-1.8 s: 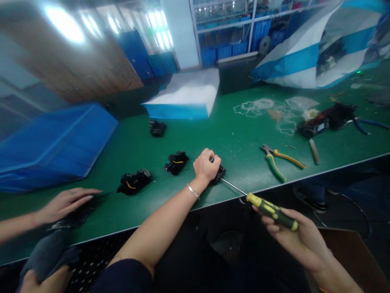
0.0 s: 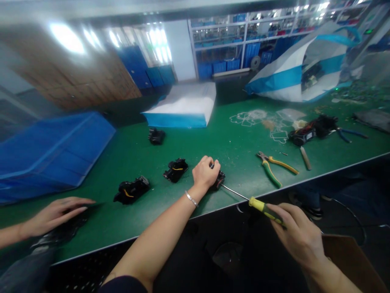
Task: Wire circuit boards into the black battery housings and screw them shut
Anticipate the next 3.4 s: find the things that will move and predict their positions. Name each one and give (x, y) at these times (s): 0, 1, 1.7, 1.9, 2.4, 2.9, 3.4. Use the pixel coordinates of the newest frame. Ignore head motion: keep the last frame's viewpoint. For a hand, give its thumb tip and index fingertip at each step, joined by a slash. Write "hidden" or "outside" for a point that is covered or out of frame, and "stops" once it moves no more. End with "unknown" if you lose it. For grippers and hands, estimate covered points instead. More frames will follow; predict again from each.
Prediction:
yellow-handled screwdriver: (258, 205) (212, 152) stops
black battery housing with white label: (218, 177) (198, 170) (198, 166) (204, 161) (205, 167) (200, 165) (204, 167)
left hand: (216, 161)/(213, 168) (197, 171)/(194, 170) (198, 167)/(196, 167) (198, 162)/(200, 158) (211, 175)/(204, 160) (202, 166)/(198, 161) (210, 172)/(202, 162)
right hand: (277, 219)/(271, 207) (209, 168)/(205, 152) (225, 173)/(225, 161) (210, 179)/(213, 163) (217, 174)/(218, 157) (222, 175)/(227, 159) (224, 176)/(221, 167)

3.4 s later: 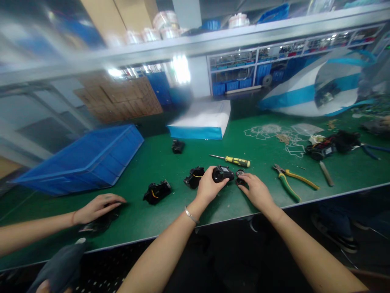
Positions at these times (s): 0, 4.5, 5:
black battery housing with white label: (222, 174) (186, 152) (186, 152)
black battery housing with yellow wire: (322, 149) hidden (274, 171)
left hand: (227, 179)/(220, 170) (241, 174)/(242, 163) (248, 186)/(246, 152)

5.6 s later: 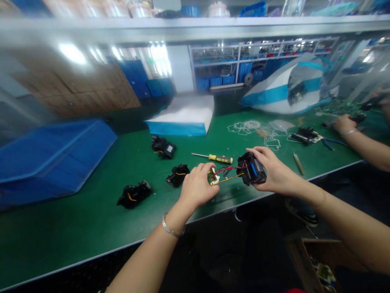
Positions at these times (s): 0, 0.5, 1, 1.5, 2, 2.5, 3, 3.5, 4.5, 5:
black battery housing with yellow wire: (252, 168) (242, 174) (235, 177) stops
wired circuit board in white frame: (213, 177) (212, 186) hidden hidden hidden (219, 180) (220, 184) (218, 186) (218, 187) (217, 189)
green and yellow cutting pliers: (270, 167) (270, 167) (265, 169) (277, 179) (244, 208) (250, 200) (245, 209) (240, 206) (238, 205) (236, 202)
left hand: (214, 185)/(215, 169) (221, 188)/(205, 180) (228, 190)/(228, 174) (223, 189)/(225, 182) (222, 188)/(223, 179) (223, 186)/(223, 180) (224, 186)/(224, 186) (224, 187)/(224, 188) (224, 188)/(225, 189) (224, 190)/(226, 192)
right hand: (257, 183)/(248, 151) (245, 186)/(236, 159) (263, 179)/(271, 161) (282, 186)/(270, 181) (249, 220)/(235, 207) (252, 205)/(244, 199) (249, 219)/(236, 210) (242, 216)/(232, 210) (235, 211)/(232, 207) (235, 209)/(232, 196)

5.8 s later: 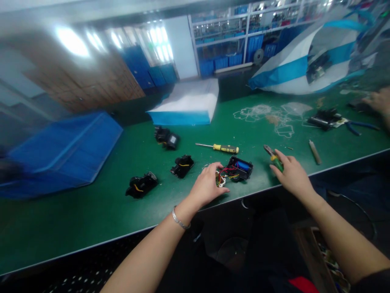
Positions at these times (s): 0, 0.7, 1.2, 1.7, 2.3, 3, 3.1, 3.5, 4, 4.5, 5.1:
black battery housing with yellow wire: (239, 169) (253, 158) (258, 146) (203, 151) (199, 155) (206, 157) (208, 157) (213, 155) (206, 155) (199, 155) (181, 157)
wired circuit board in white frame: (220, 179) (216, 178) (215, 179) (207, 187) (209, 188) (210, 186) (211, 186) (219, 189) (229, 197) (229, 210) (229, 198)
left hand: (230, 192)/(224, 166) (218, 187)/(221, 166) (223, 184)/(220, 160) (209, 169)/(201, 139) (209, 168)/(197, 142) (207, 147)/(205, 143) (209, 145)/(207, 142) (218, 146)/(213, 141) (197, 139)/(197, 139) (182, 144)/(193, 137) (180, 144)/(185, 142)
right hand: (272, 165)/(277, 151) (251, 167)/(256, 146) (249, 157)/(263, 133) (212, 168)/(214, 144) (206, 163)/(207, 160) (215, 169)/(224, 183) (217, 170)/(226, 185) (235, 158)/(243, 177) (221, 180)/(234, 196) (227, 168)/(220, 163) (241, 170)/(254, 193)

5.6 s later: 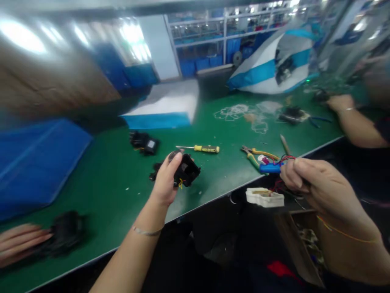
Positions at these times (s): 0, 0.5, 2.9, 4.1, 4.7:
black battery housing with yellow wire: (184, 169) (194, 172) hidden (127, 177) (127, 177)
black battery housing with yellow wire: hidden hidden hidden (275, 117) (256, 104)
wired circuit board in white frame: hidden hidden hidden (276, 106) (251, 127)
left hand: (180, 156)/(184, 151) (209, 162)/(211, 159) unknown

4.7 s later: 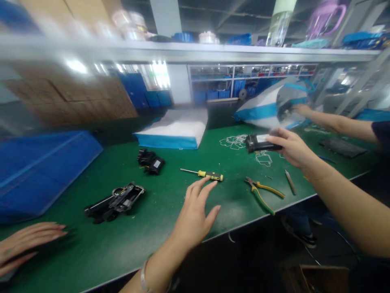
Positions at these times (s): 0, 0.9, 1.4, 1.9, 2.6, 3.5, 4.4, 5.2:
black battery housing with yellow wire: (263, 142) (233, 204) (232, 197) (238, 200) stops
wired circuit board in white frame: (258, 161) (192, 210) (198, 211) (206, 221) (199, 211) stops
left hand: (216, 205)/(217, 182) (197, 212)/(203, 195) (210, 209)/(208, 204) (219, 217)/(215, 213) (238, 199)/(235, 198) (230, 207)/(228, 208) (233, 204)/(233, 205) (230, 210)/(230, 214)
right hand: (268, 138)/(269, 135) (232, 212)/(228, 196) (235, 206)/(226, 198) (246, 217)/(240, 208) (246, 219)/(243, 208) (245, 218)/(241, 210) (245, 217)/(243, 209) (261, 206)/(263, 186)

